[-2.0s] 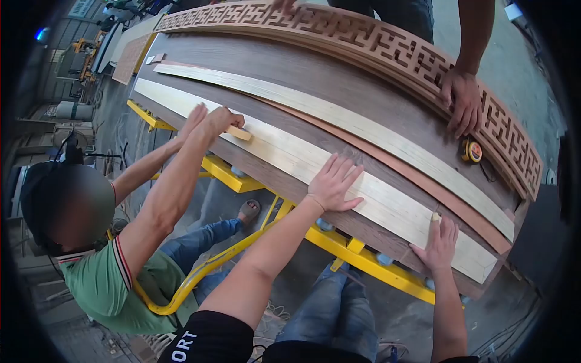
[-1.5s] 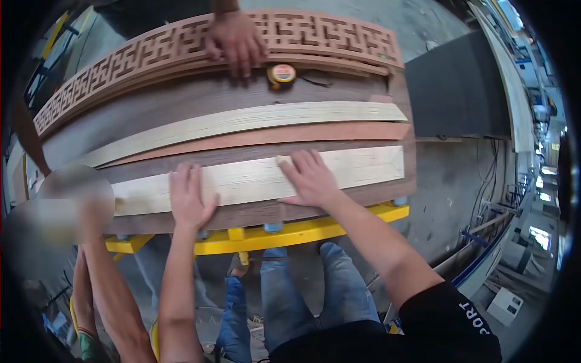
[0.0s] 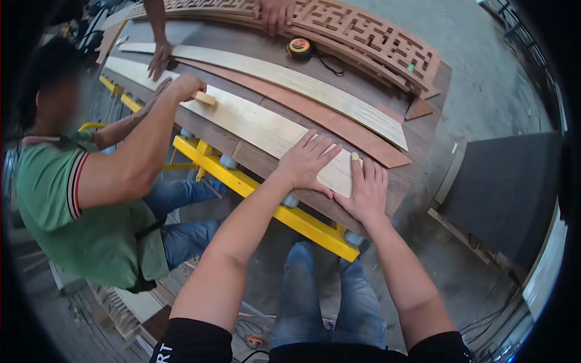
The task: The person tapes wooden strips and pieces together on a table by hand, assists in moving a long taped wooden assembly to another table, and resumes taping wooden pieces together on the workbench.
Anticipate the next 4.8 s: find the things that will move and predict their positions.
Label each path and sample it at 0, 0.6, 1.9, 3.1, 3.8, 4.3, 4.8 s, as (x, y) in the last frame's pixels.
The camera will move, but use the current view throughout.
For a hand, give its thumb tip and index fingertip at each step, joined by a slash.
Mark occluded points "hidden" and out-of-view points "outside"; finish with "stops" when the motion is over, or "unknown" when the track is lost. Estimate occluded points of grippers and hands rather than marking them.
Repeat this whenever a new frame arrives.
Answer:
left hand: (330, 195)/(339, 145) (317, 239)/(304, 223) (313, 149)/(306, 145) (348, 223)/(338, 195) (364, 220)/(347, 198) (367, 229)/(352, 208) (322, 318)/(316, 303)
right hand: (334, 193)/(354, 159) (336, 195)/(355, 159) (360, 208)/(380, 172) (401, 219)/(417, 196) (402, 182)/(396, 165) (433, 204)/(432, 192) (411, 341)/(414, 336)

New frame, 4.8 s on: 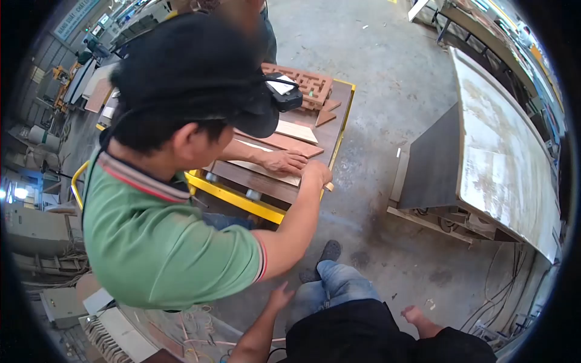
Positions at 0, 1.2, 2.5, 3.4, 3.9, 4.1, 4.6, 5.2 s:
left hand: (294, 292)/(288, 282) (347, 266)/(338, 257) (330, 281)/(325, 278) (313, 256)/(312, 255) (321, 205)/(311, 205) (323, 221)/(310, 223) (321, 226)/(310, 230) (335, 252)/(327, 254)
right hand: (399, 314)/(403, 311) (423, 199)/(418, 180) (403, 147)/(397, 134) (388, 161)/(388, 161) (392, 160)/(392, 159) (398, 161)/(399, 159) (385, 152)/(385, 151) (371, 144)/(369, 141)

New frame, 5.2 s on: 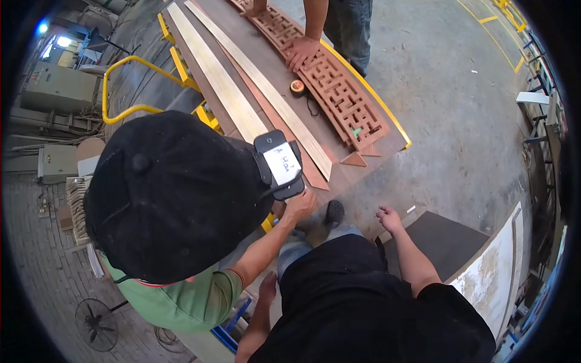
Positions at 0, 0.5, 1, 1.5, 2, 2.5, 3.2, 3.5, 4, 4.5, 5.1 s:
left hand: (276, 274)/(272, 269) (277, 269)/(274, 263) (274, 272)/(272, 264) (271, 277)/(269, 272) (267, 288)/(266, 285) (259, 292)/(256, 286) (303, 187)/(295, 166) (302, 186)/(295, 166) (296, 185)/(293, 168) (284, 181)/(280, 166) (304, 208)/(302, 184)
right hand: (376, 213)/(379, 206) (379, 221)/(383, 213) (378, 225)/(383, 216) (374, 220)/(378, 212) (311, 202)/(312, 190) (302, 192)/(310, 184) (304, 191)/(309, 185) (299, 196)/(299, 191) (340, 237)/(342, 233) (375, 245)/(379, 241) (391, 248)/(394, 245)

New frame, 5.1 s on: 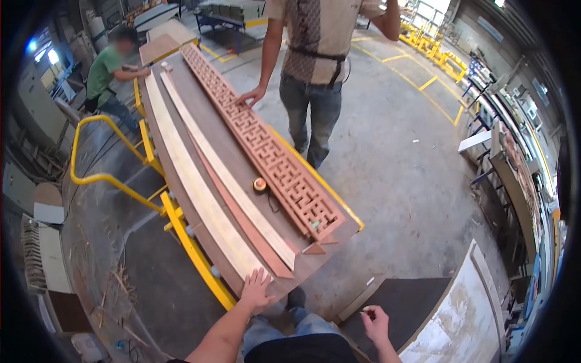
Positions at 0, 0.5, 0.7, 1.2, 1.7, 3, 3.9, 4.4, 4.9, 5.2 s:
long taped wooden board: (186, 172) (186, 172) (186, 172) (186, 172) (186, 172) (186, 172) (186, 172) (186, 172) (151, 147) (149, 145)
left hand: (273, 295)/(269, 275) (327, 302)/(330, 298) (312, 300)/(315, 299) (292, 306)/(293, 302) (237, 326)/(232, 321) (161, 340)/(159, 334) (123, 288)/(125, 287) (124, 290)/(126, 289) (131, 303)/(132, 301) (131, 297)/(132, 293)
right hand: (362, 314)/(365, 311) (325, 304)/(327, 296) (320, 302)/(323, 294) (302, 312)/(297, 301) (307, 299)/(306, 290) (241, 287)/(253, 269) (231, 274)/(254, 256) (228, 274)/(250, 254) (230, 273)/(243, 250) (230, 272)/(242, 249)

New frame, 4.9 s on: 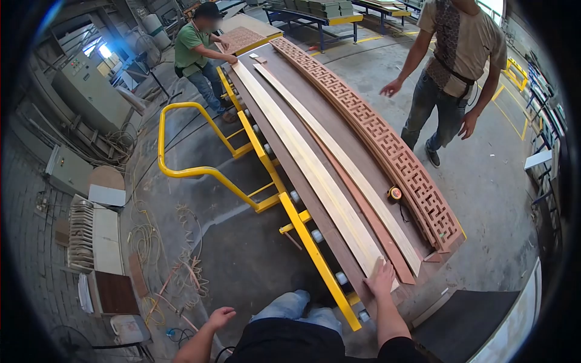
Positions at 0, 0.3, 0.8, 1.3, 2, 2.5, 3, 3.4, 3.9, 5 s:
long taped wooden board: (295, 145) (294, 143) (286, 146) (262, 128) (257, 130) (353, 252) (420, 355) outside hidden hidden
left hand: (236, 312)/(234, 309) (246, 309)/(243, 303) (255, 283)/(257, 280) (283, 174)/(306, 179) (297, 177)/(313, 189) (342, 235)/(363, 239) outside/(411, 358) outside/(394, 358) outside unknown
right hand: (365, 280)/(383, 258) (365, 280)/(383, 258) (359, 289)/(375, 264) (354, 340)/(359, 314) (392, 342)/(413, 327) (367, 355)/(384, 345) outside unknown

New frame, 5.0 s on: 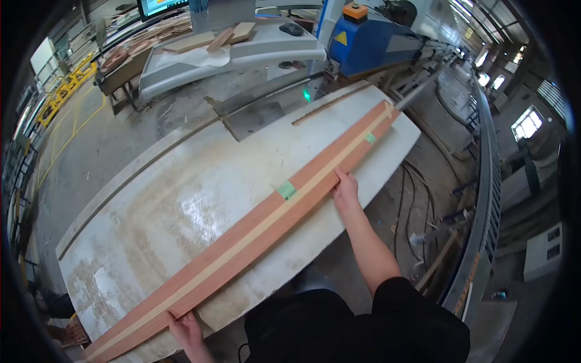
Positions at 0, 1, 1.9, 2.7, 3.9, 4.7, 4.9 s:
long taped wooden board: (250, 238) (205, 307) (90, 360) stops
small triangular wood piece: hidden hidden hidden hidden (113, 360) outside outside
left hand: (163, 313)/(169, 303) (282, 276)/(262, 272) outside outside outside outside outside
right hand: (336, 166)/(336, 165) (373, 189)/(372, 192) (247, 348)/(235, 344) outside (108, 360)/(106, 355) outside outside

